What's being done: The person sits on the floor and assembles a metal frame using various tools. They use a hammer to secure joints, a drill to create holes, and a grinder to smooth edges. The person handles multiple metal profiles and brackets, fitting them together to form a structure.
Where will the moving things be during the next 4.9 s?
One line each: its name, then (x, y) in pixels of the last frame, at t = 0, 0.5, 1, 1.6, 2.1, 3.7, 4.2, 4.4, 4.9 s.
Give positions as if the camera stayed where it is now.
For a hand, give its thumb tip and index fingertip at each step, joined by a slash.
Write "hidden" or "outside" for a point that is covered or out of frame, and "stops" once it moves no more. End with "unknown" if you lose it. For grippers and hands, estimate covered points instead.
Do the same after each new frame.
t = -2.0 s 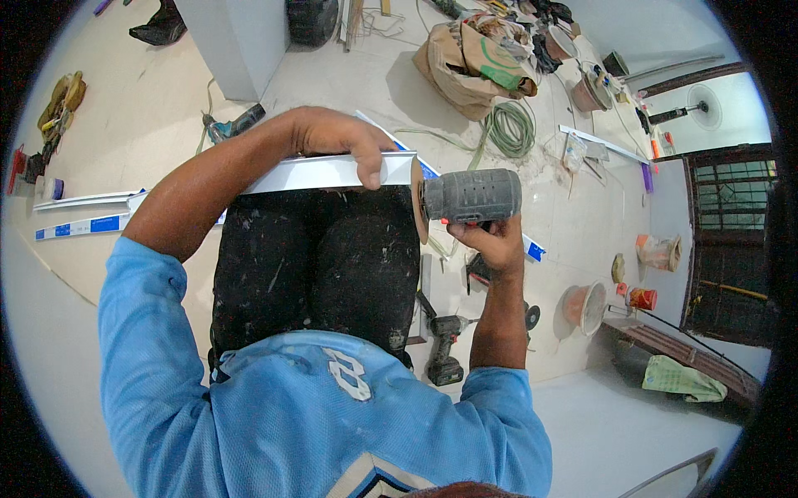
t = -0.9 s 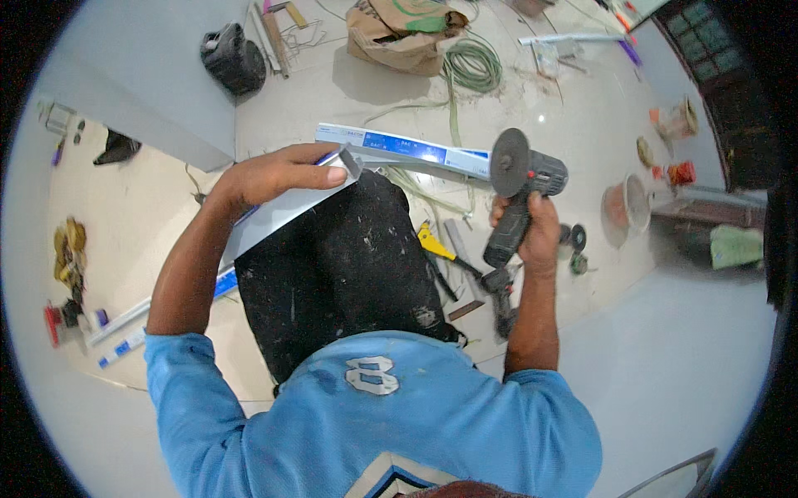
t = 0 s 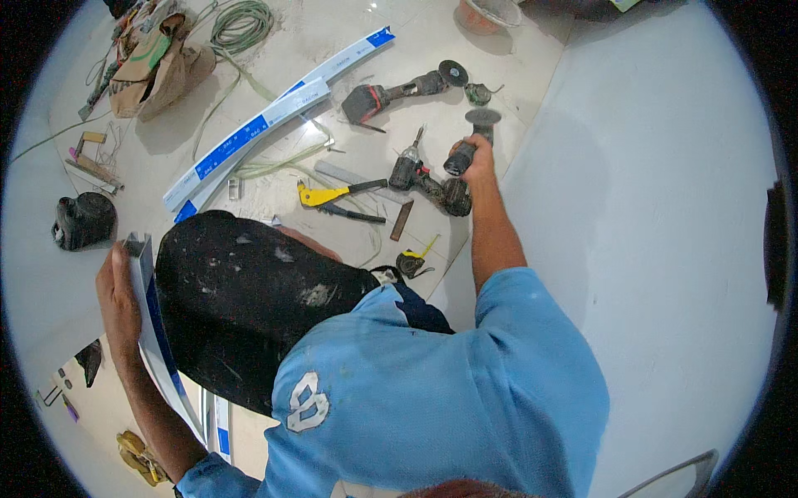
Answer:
hollow white aluminium profile with blue film: (155, 334) (150, 344) (138, 355) (137, 368) (147, 364) hidden hidden hidden (121, 308)
left hand: (122, 250)/(121, 244) (104, 270)/(119, 263) (79, 299)/(97, 283) (104, 323)/(84, 296) (124, 312)/(108, 294) unknown
right hand: (470, 136)/(468, 138) (463, 147)/(459, 148) (464, 136)/(458, 138) (475, 140)/(474, 140) (470, 145)/(474, 148) (271, 196)/(272, 195) (383, 201)/(386, 198) (383, 218)/(384, 214) (419, 229)/(427, 227)

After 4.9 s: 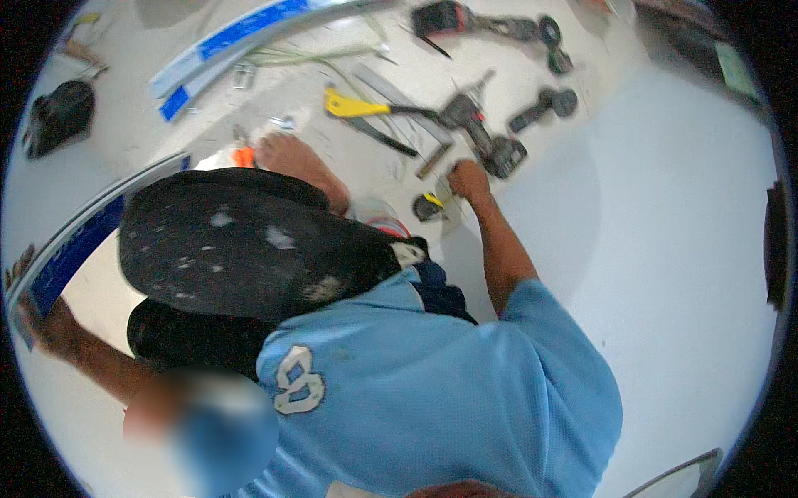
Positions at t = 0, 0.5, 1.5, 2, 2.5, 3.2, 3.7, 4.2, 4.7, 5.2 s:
hollow white aluminium profile with blue film: (81, 230) (79, 284) (91, 354) (101, 306) (88, 293) (46, 315) (60, 324) (55, 329) (63, 339) (55, 328)
short white aluminium profile with blue label: (256, 25) (256, 25) (258, 25) outside outside outside stops
small aluminium bracket: hidden hidden hidden (221, 40) (221, 40) (223, 32) (100, 64) hidden hidden hidden
right hand: (445, 175)/(453, 175) (384, 153)/(386, 144) (323, 18)/outside outside outside (235, 33)/(237, 31) (130, 21)/(124, 31) unknown

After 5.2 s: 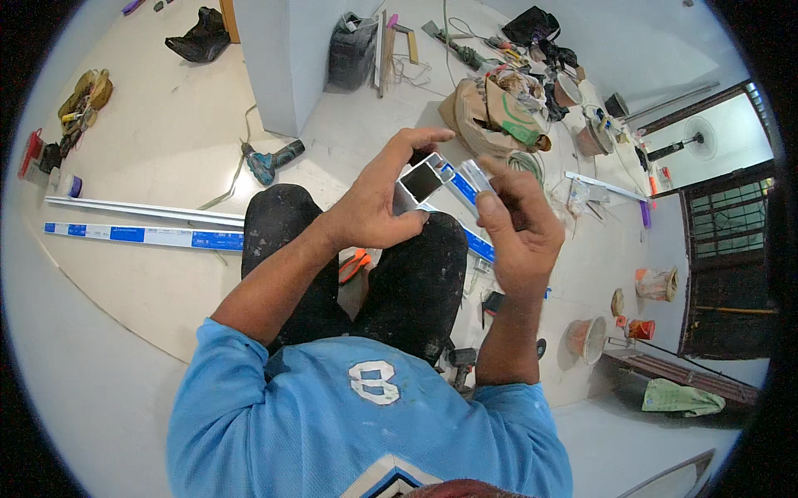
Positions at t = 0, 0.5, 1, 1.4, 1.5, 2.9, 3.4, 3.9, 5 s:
hollow white aluminium profile with blue film: (420, 184) (435, 173) (445, 171) (443, 165) (445, 162) (373, 258) (383, 262) (380, 258) (370, 277)
small aluminium bracket: (475, 178) (457, 169) (465, 166) (466, 159) (469, 154) (456, 202) (456, 216) (432, 200) (443, 225)
black and silver cordless drill: (461, 365) (461, 365) (461, 365) (461, 365) (461, 365) (461, 365) (461, 365) (460, 372) (522, 311)
left hand: (438, 216)/(448, 136) (467, 203)/(472, 140) (469, 198)/(483, 148) (456, 188)/(480, 140) (458, 184)/(482, 137) (452, 202)/(453, 199) (449, 218)/(453, 216) (435, 207)/(434, 199) (435, 233)/(441, 223)
right hand: (478, 198)/(486, 177) (440, 191)/(466, 171) (449, 189)/(470, 169) (466, 185)/(474, 165) (468, 179)/(477, 159) (462, 218)/(460, 204) (459, 235)/(471, 217) (449, 364)/(467, 362) (484, 335)/(505, 290)

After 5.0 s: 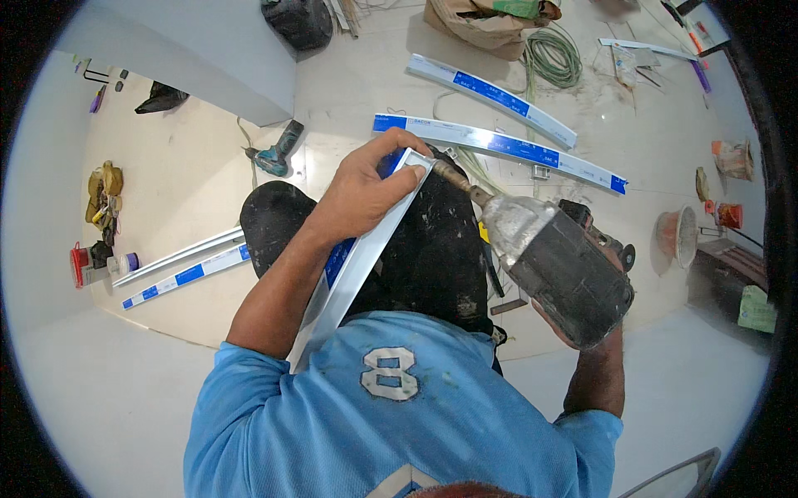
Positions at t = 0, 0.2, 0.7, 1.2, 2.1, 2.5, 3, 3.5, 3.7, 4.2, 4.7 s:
black and silver cordless drill: (555, 264) (540, 254) (541, 250) (543, 248) (533, 245) (522, 242) (493, 245) (485, 236) (496, 226) (493, 209) (471, 206)
right hand: (517, 294)/(539, 223) (512, 294)/(526, 212) (513, 298)/(530, 207) (515, 299)/(530, 210) (518, 292)/(525, 203) (517, 285)/(520, 200) (505, 284)/(514, 201) (512, 277)/(516, 198) (520, 272)/(523, 198) (524, 273)/(524, 188) (521, 274)/(521, 185)

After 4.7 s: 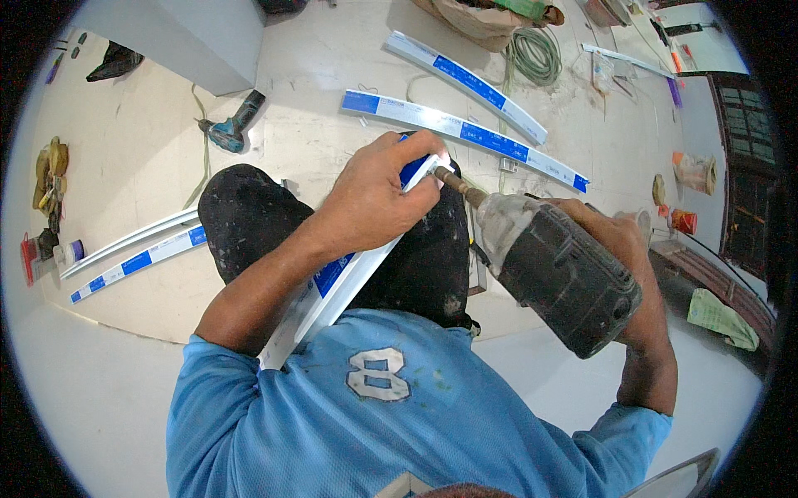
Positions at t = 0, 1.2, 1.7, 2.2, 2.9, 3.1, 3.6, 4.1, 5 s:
hollow white aluminium profile with blue film: (349, 263) (351, 265) (354, 236) (345, 240) (358, 223) (359, 224) (367, 219) (370, 212) (373, 210)
small aluminium bracket: (436, 164) (436, 166) (400, 148) (373, 147) (359, 147) (356, 153) (359, 155) (364, 156) (367, 157)
black and silver cordless drill: (557, 268) (575, 314) (578, 268) (515, 281) stops
small silver blind rivet: hidden hidden hidden hidden hidden hidden hidden (451, 178) (458, 193)
left hand: (422, 181)/(432, 156) (435, 182)/(437, 157) (411, 161)/(412, 146) (388, 157)/(385, 137) (371, 161)/(370, 132) (370, 167)/(366, 134) (373, 169)/(368, 138) (379, 170)/(372, 141) (383, 170)/(376, 141)
right hand: (534, 294)/(537, 208) (534, 293)/(546, 192) (522, 281)/(565, 235) (494, 284)/(515, 273) (448, 239)/(450, 238) (417, 222)/(422, 223) (464, 192)/(462, 193) (451, 182)/(454, 182) (461, 191)/(460, 189)

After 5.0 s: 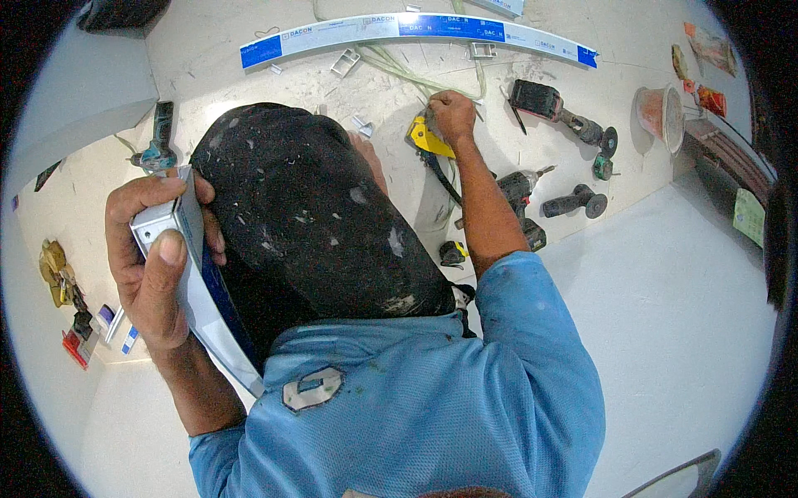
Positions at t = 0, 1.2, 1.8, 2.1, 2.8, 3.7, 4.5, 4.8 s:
hollow white aluminium profile with blue film: (196, 293) (226, 330) (244, 313) (246, 311) (242, 312) (214, 299) stops
small aluminium bracket: (153, 230) (215, 186) (227, 166) (229, 164) (222, 162) (187, 167) stops
yellow and black hand riveter: (431, 146) (431, 146) hidden hidden hidden (439, 154) (498, 107) (443, 116)
small silver blind rivet: (430, 105) (321, 136) (211, 202) (210, 197) (203, 201) (182, 169) stops
left hand: (171, 242)/(175, 176) (227, 207)/(220, 163) (239, 188)/(229, 154) (242, 185)/(233, 152) (237, 186)/(229, 143) (199, 186)/(206, 148) stops
right hand: (432, 102)/(431, 100) (349, 134)/(333, 124) (248, 204)/(227, 200) (243, 197)/(220, 195) (232, 203)/(194, 181) (434, 159)/(448, 149) (500, 106)/(528, 117) (452, 90)/(450, 103)

